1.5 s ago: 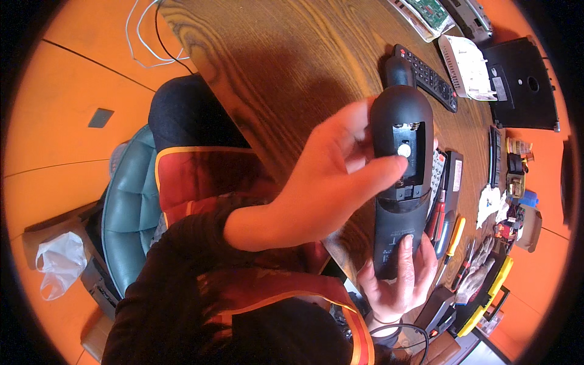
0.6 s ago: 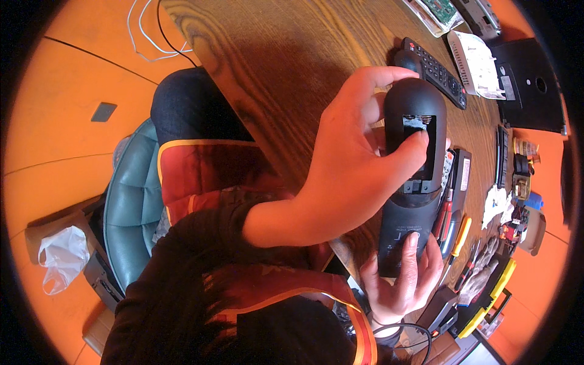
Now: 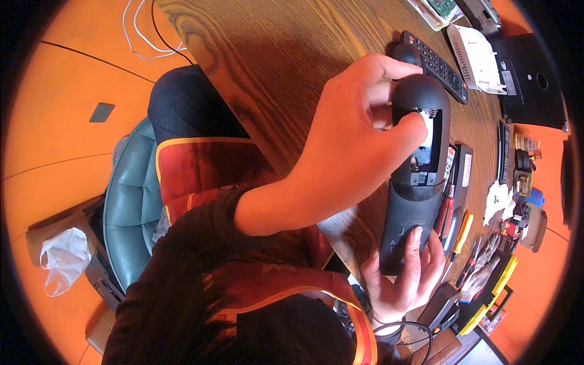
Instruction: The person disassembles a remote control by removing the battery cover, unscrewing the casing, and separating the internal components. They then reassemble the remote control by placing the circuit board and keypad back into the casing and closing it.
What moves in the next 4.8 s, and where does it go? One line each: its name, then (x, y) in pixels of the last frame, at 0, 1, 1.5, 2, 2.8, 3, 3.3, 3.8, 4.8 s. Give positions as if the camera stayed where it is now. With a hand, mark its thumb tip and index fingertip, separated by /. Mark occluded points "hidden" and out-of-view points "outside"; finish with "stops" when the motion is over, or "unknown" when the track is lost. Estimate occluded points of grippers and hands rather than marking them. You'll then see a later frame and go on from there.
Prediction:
black remote back casing: (415, 180) (440, 177) (394, 178) (406, 176) (398, 171) (399, 170) (412, 177) (386, 177) (385, 170)
green and brown remote circuit board: hidden (367, 180) (367, 180) (371, 185) (369, 179) (369, 178) (383, 180) hidden hidden
left hand: (421, 123)/(419, 82) (373, 78)/(374, 46) (352, 176)/(358, 126) (361, 111)/(366, 101) (366, 118)/(375, 104) (376, 118)/(376, 104) (366, 118)/(375, 101) (342, 112)/(369, 88) (346, 121)/(383, 98)
right hand: (381, 252)/(415, 227) (396, 243)/(436, 213) (379, 248)/(413, 211) (376, 252)/(410, 214) (379, 248)/(402, 209) (378, 250)/(401, 210) (380, 252)/(411, 214) (375, 247)/(401, 208) (371, 238)/(395, 199)

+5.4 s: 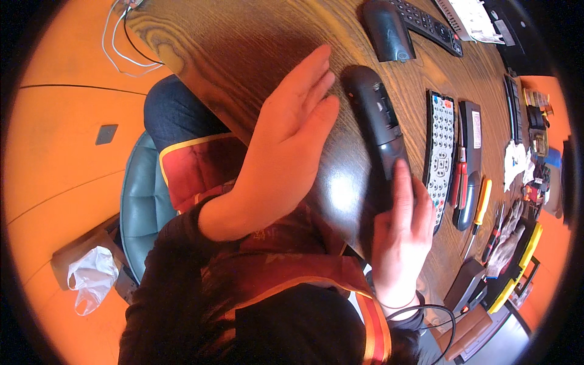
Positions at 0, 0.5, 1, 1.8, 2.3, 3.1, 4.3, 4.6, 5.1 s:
black remote back casing: (385, 141) (382, 147) (386, 141) (406, 168) (408, 164) (417, 135) (401, 125) (405, 132) (348, 158)
left hand: (335, 102)/(326, 53) (377, 130)/(385, 101) (396, 154)/(389, 99) (390, 204)/(393, 137) (395, 206)/(399, 142) (383, 199)/(382, 168) (393, 197)/(393, 154) (387, 204)/(396, 154) (396, 244)/(414, 147)
right hand: (397, 214)/(402, 163) (368, 235)/(409, 176) (397, 228)/(424, 188) (388, 223)/(402, 200) (380, 237)/(395, 226) (381, 228)/(399, 199) (378, 235)/(397, 199) (375, 232)/(396, 197) (418, 220)/(430, 208)

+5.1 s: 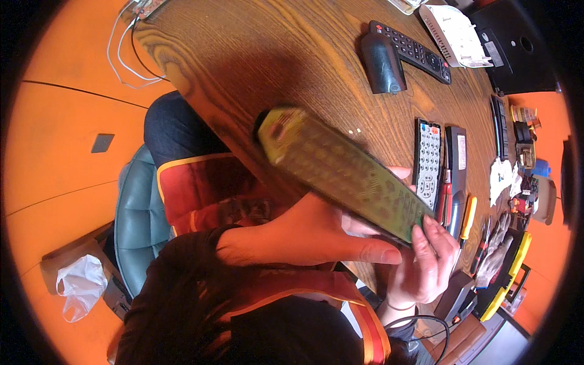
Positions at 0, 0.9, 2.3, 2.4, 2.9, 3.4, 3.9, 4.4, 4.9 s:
black remote back casing: (342, 182) (346, 176) (347, 173) (349, 170) (365, 156) (359, 155) (357, 155) (336, 167) (339, 177)
green and brown remote circuit board: (345, 176) (348, 174) (354, 166) (357, 163) (371, 152) (365, 151) (359, 153) (338, 165) (342, 176)
left hand: (386, 258)/(402, 172) (366, 194)/(381, 150) (375, 219)/(381, 183) (379, 221)/(388, 186) (389, 215)/(404, 175) (390, 217)/(404, 165) (388, 215)/(402, 166) (368, 200)/(377, 149) (365, 207)/(372, 152)
right hand: (406, 237)/(417, 225) (378, 238)/(465, 212) (388, 236)/(430, 210) (388, 233)/(415, 209) (391, 224)/(407, 199) (398, 224)/(404, 203) (392, 224)/(398, 204) (406, 229)/(446, 191) (401, 223)/(418, 202)

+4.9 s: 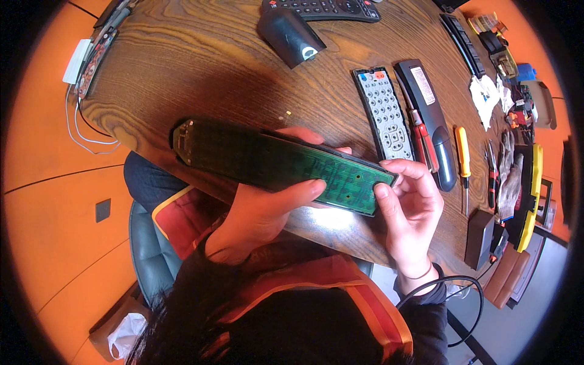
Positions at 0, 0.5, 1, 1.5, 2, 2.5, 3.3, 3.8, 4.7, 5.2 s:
black remote back casing: (285, 169) (307, 140) (307, 147) (318, 135) (308, 142) (381, 204) (286, 123) (304, 109) stops
green and brown remote circuit board: (287, 166) (312, 138) (306, 148) (316, 136) (311, 141) (387, 208) (284, 122) (302, 107) (311, 110) (303, 107)
left hand: (321, 189)/(310, 130) (290, 141)/(282, 89) (254, 114)/(261, 97) (287, 138)/(252, 82) (281, 139)/(261, 95) (340, 249)/(355, 209) (285, 153)/(300, 141) (305, 144)/(311, 128) (314, 158)/(316, 137) (307, 155)/(313, 136)
right hand: (373, 190)/(385, 161) (386, 192)/(412, 169) (377, 199)/(384, 171) (379, 200)/(386, 180) (376, 198)/(392, 165) (433, 147)/(447, 129) (438, 151)/(444, 138) (436, 177)/(440, 166) (407, 188)/(412, 169) (402, 186)/(411, 165)

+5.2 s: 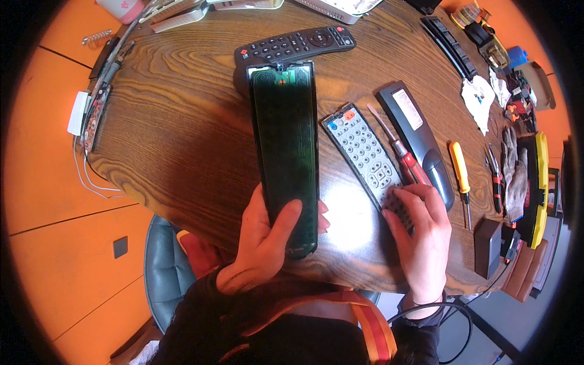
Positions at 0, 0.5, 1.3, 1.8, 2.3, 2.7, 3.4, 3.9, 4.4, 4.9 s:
black remote back casing: (288, 157) (287, 158) (322, 163) (327, 165) (353, 176) (354, 179) (352, 179) (305, 176) (301, 178) (264, 192)
green and brown remote circuit board: (287, 157) (285, 158) (321, 163) (326, 165) (354, 176) (355, 179) (353, 179) (305, 176) (301, 178) (265, 191)
remote front casing with grey keypad: (371, 164) (372, 160) (375, 169) (378, 164) (388, 176) (388, 179) (386, 173) (375, 169) (373, 162) (376, 167)
left hand: (294, 203)/(300, 182) (295, 201)/(299, 179) (325, 198)/(331, 178) (332, 196)/(336, 169) (352, 209)/(351, 172) (351, 210)/(352, 176) (353, 210)/(356, 180) (304, 213)/(311, 192) (299, 215)/(302, 190) (254, 218)/(241, 183)
right hand: (395, 215)/(402, 194) (396, 210)/(400, 198) (402, 216)/(404, 193) (398, 209)/(400, 202) (402, 204)/(409, 198) (399, 208)/(406, 203) (397, 213)/(391, 193) (393, 203)/(394, 194) (391, 197)/(393, 189) (404, 204)/(410, 190)

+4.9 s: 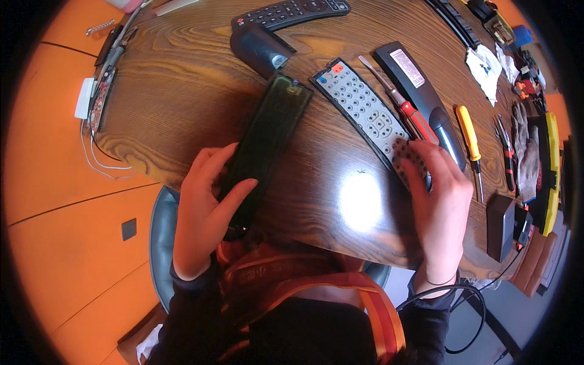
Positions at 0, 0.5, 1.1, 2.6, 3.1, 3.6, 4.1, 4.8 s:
black remote back casing: (261, 151) (257, 140) (244, 160) stops
green and brown remote circuit board: (262, 150) (256, 138) (243, 158) stops
remote front casing with grey keypad: (375, 121) (380, 124) (337, 109) (327, 110) (322, 113) (324, 112) (377, 143) (372, 150)
left hand: (251, 180)/(239, 145) (240, 160)/(228, 122) (372, 167)/(379, 134) (361, 172)/(374, 144) (348, 152)/(366, 139) (366, 163)/(373, 151) (387, 206)/(402, 175) (363, 174)/(380, 153)
right hand: (409, 167)/(415, 151) (395, 186)/(409, 156) (386, 184)/(420, 144) (392, 183)/(410, 138) (388, 186)/(407, 151) (401, 174)/(405, 154) (406, 164)/(407, 143) (393, 174)/(409, 133)

